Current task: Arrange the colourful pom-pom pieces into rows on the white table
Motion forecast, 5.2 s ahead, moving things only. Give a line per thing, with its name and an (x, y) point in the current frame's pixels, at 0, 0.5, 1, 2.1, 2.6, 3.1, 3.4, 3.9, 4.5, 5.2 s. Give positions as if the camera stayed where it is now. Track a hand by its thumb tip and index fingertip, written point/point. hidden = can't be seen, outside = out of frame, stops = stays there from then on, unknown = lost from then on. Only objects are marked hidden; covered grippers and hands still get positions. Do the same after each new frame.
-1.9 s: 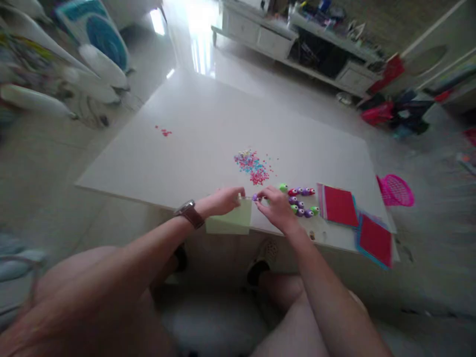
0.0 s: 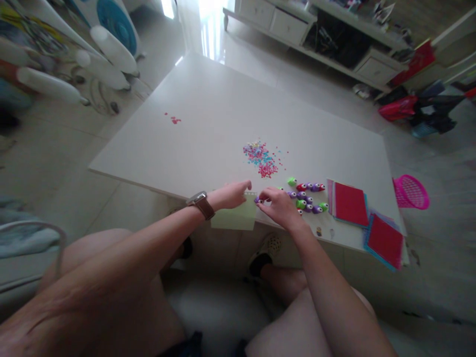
purple craft punch: (258, 200) (258, 204) (258, 203) (256, 202) (257, 202) (261, 198) (270, 201) hidden hidden (269, 202)
left hand: (242, 199)/(250, 191) (244, 200)/(252, 193) (244, 202)/(244, 202) (251, 207)/(245, 202) (246, 206)/(245, 201) (243, 206)/(244, 201) (239, 205)/(238, 200) (239, 205)/(238, 200) (238, 207)/(237, 201) (239, 208)/(240, 195)
right hand: (259, 203)/(260, 203) (259, 205)/(257, 206) (258, 203)/(258, 203) (256, 202)/(257, 202) (255, 202)/(258, 202) (262, 202)/(259, 198) (270, 202)/(264, 198) (268, 195)/(263, 185) (265, 195)/(259, 186) (273, 204)/(269, 201)

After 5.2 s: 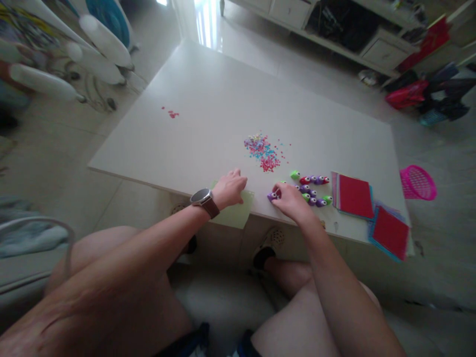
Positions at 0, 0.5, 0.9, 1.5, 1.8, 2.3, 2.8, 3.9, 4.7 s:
purple craft punch: (271, 196) (274, 191) (274, 182) stops
purple craft punch: (295, 188) (295, 188) (295, 188) (295, 188) (295, 188) (295, 188) (295, 188) (287, 183) (265, 190)
left hand: (241, 203)/(242, 190) (241, 202)/(242, 191) (241, 203)/(242, 191) (242, 203)/(242, 191) (241, 203)/(244, 190) (241, 202)/(243, 193) (240, 195)/(243, 193) (246, 189)/(247, 191) (248, 190)/(251, 184)
right hand: (275, 199)/(272, 195) (277, 193)/(273, 188) (285, 188)/(281, 185) (311, 193)/(307, 191) (304, 197)/(302, 195) (298, 197)/(297, 193) (300, 195)/(299, 190) (287, 184)/(288, 181) (264, 193)/(267, 191)

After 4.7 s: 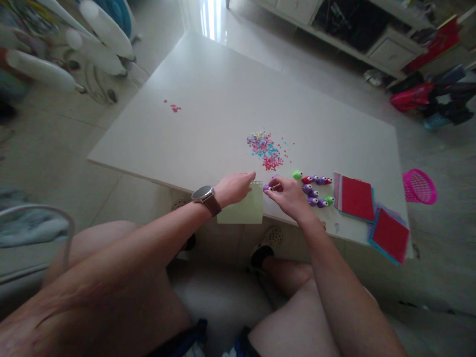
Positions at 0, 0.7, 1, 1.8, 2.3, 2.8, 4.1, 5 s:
purple craft punch: (267, 188) (263, 191) (263, 194) (260, 196) (260, 193) (260, 193) (274, 190) (269, 193)
left hand: (249, 188)/(252, 182) (247, 189)/(251, 183) (245, 188)/(251, 183) (248, 196)/(252, 181) (249, 195)/(250, 188) (259, 198)/(249, 189) (246, 202)/(244, 191) (245, 202)/(244, 190)
right hand: (266, 191)/(268, 190) (262, 195)/(266, 194) (261, 197)/(266, 196) (258, 197)/(261, 196) (260, 193)/(260, 194) (258, 193)/(261, 192) (276, 191)/(272, 187) (271, 188)/(268, 182)

